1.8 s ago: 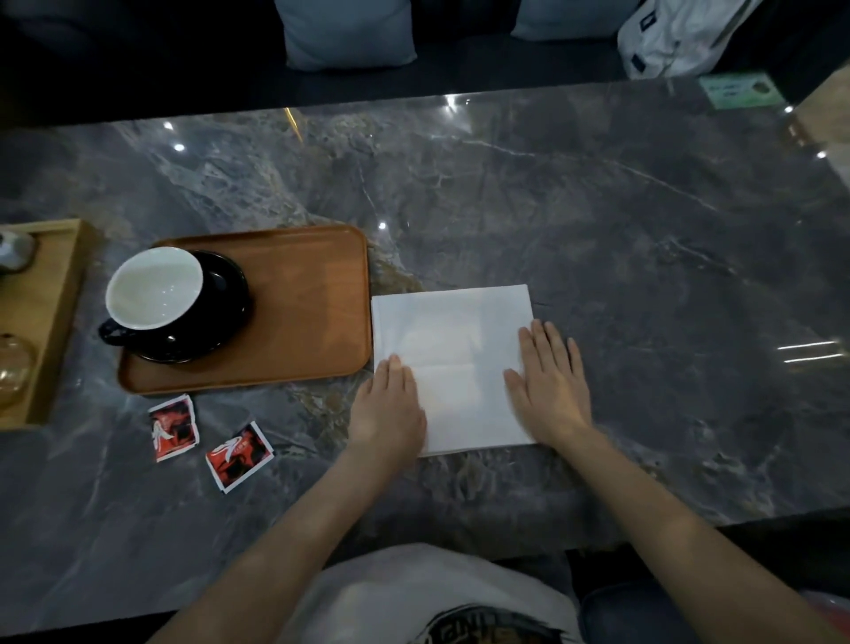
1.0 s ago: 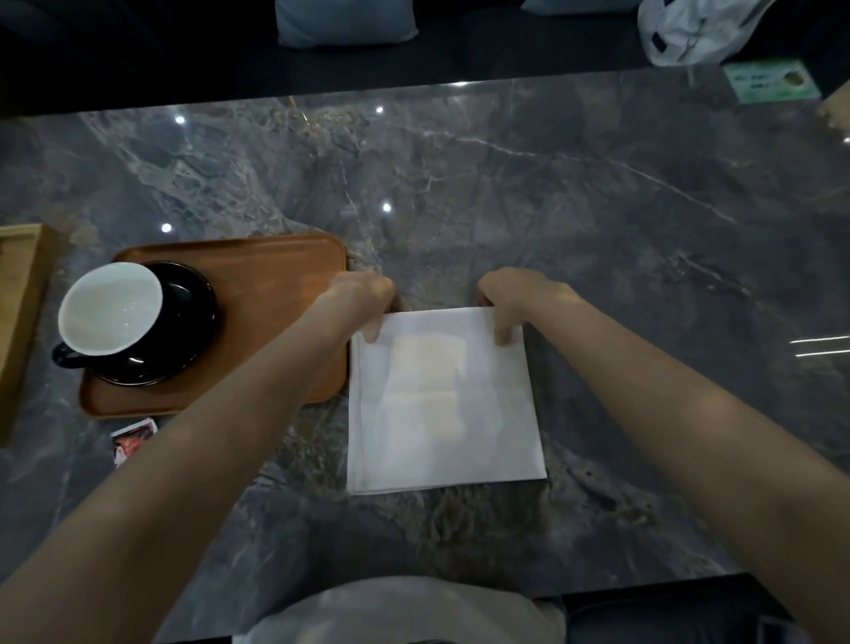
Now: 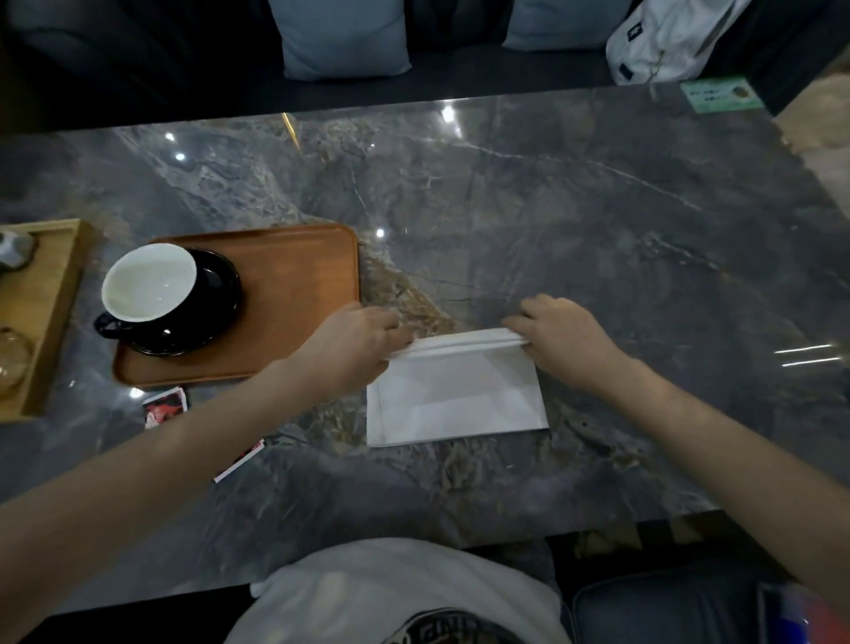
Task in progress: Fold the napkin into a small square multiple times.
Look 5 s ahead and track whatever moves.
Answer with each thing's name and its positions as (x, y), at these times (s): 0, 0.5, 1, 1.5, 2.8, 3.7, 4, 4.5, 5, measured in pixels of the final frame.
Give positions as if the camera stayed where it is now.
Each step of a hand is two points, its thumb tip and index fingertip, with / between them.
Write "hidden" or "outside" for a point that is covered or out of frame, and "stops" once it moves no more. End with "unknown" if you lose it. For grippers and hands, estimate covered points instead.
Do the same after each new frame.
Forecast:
white paper napkin: (456, 385) (455, 398) (455, 397) (461, 397) (458, 397) (457, 397) (456, 395) (437, 394) (409, 389)
left hand: (364, 365)/(394, 352) (370, 439)/(392, 429) (376, 453)/(379, 447) (472, 405)/(467, 361) (422, 405)/(396, 361) (490, 414)/(448, 351) (497, 418)/(448, 361) (494, 441)/(441, 377) (474, 450)/(440, 377)
right hand: (539, 347)/(526, 331) (550, 420)/(520, 387) (538, 429)/(519, 394) (436, 371)/(435, 337) (503, 384)/(557, 356) (510, 382)/(530, 364) (514, 346)/(509, 357) (458, 328)/(449, 319) (425, 325)/(412, 324)

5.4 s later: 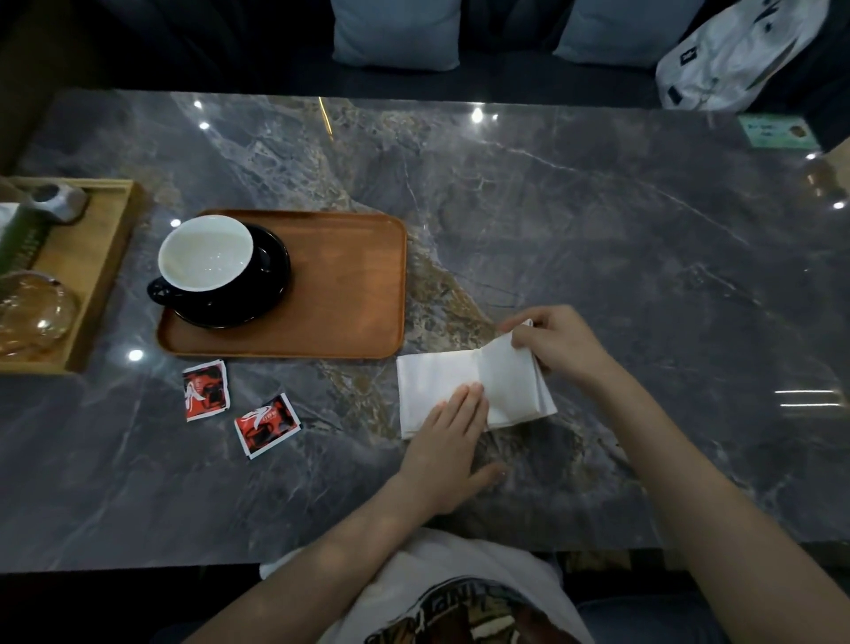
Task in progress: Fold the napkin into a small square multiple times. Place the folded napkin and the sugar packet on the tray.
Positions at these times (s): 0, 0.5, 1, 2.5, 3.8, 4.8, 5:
white paper napkin: (475, 386) (475, 386) (466, 386) (424, 389) (443, 390) (429, 388) (396, 350)
left hand: (505, 461)/(485, 393) (500, 482)/(482, 435) (499, 456)/(484, 400) (406, 398)/(385, 407) (432, 399)/(423, 368) (406, 389)/(395, 347) (365, 344)/(375, 336)
right hand: (517, 335)/(498, 327) (524, 342)/(507, 337) (501, 328)/(489, 340) (428, 343)/(427, 330) (452, 428)/(469, 380) (429, 365)/(428, 365) (398, 322)/(400, 331)

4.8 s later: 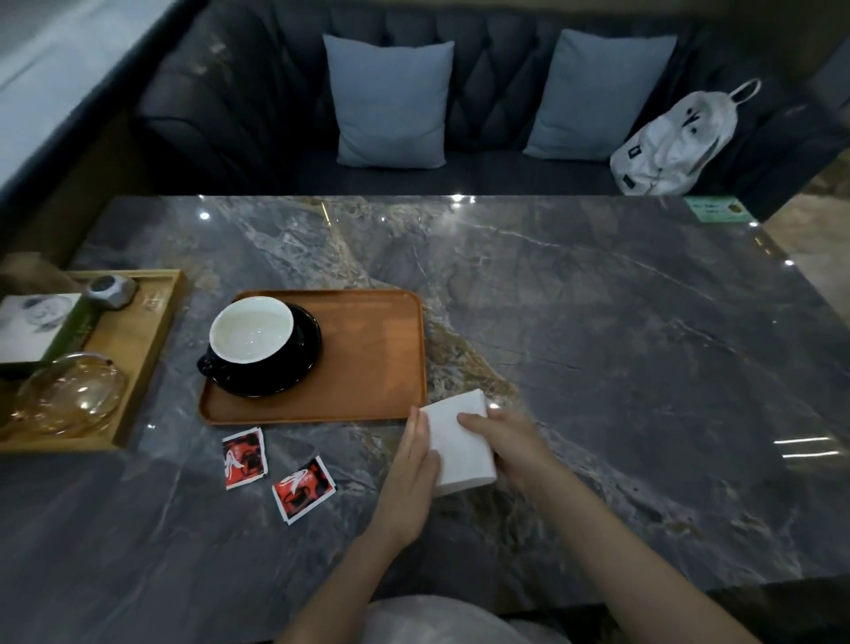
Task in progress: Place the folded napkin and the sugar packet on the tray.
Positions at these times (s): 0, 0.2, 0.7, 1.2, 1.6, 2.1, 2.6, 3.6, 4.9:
white paper napkin: (457, 442) (427, 409) (382, 339) (383, 336) (381, 337) (371, 320) stops
red and black sugar packet: (244, 458) (244, 458) (244, 458) (244, 458) (244, 458) (244, 458) (244, 458) (255, 441) (380, 397)
red and black sugar packet: (304, 490) (304, 490) (304, 490) (304, 490) (304, 490) (304, 490) (304, 490) (367, 397) (388, 400)
left hand: (437, 444)/(423, 405) (399, 403)/(406, 396) (351, 315)/(351, 326) (348, 305)/(339, 319) (349, 311)/(337, 317) (336, 313)/(332, 311) (230, 446)/(222, 434) (243, 452)/(239, 442) (376, 391)/(377, 371)
right hand: (456, 420)/(454, 420) (429, 381)/(430, 389) (398, 306)/(406, 309) (401, 302)/(405, 315) (402, 298)/(408, 302) (382, 301)/(378, 303) (309, 459)/(301, 438) (367, 391)/(368, 385) (392, 383)/(382, 376)

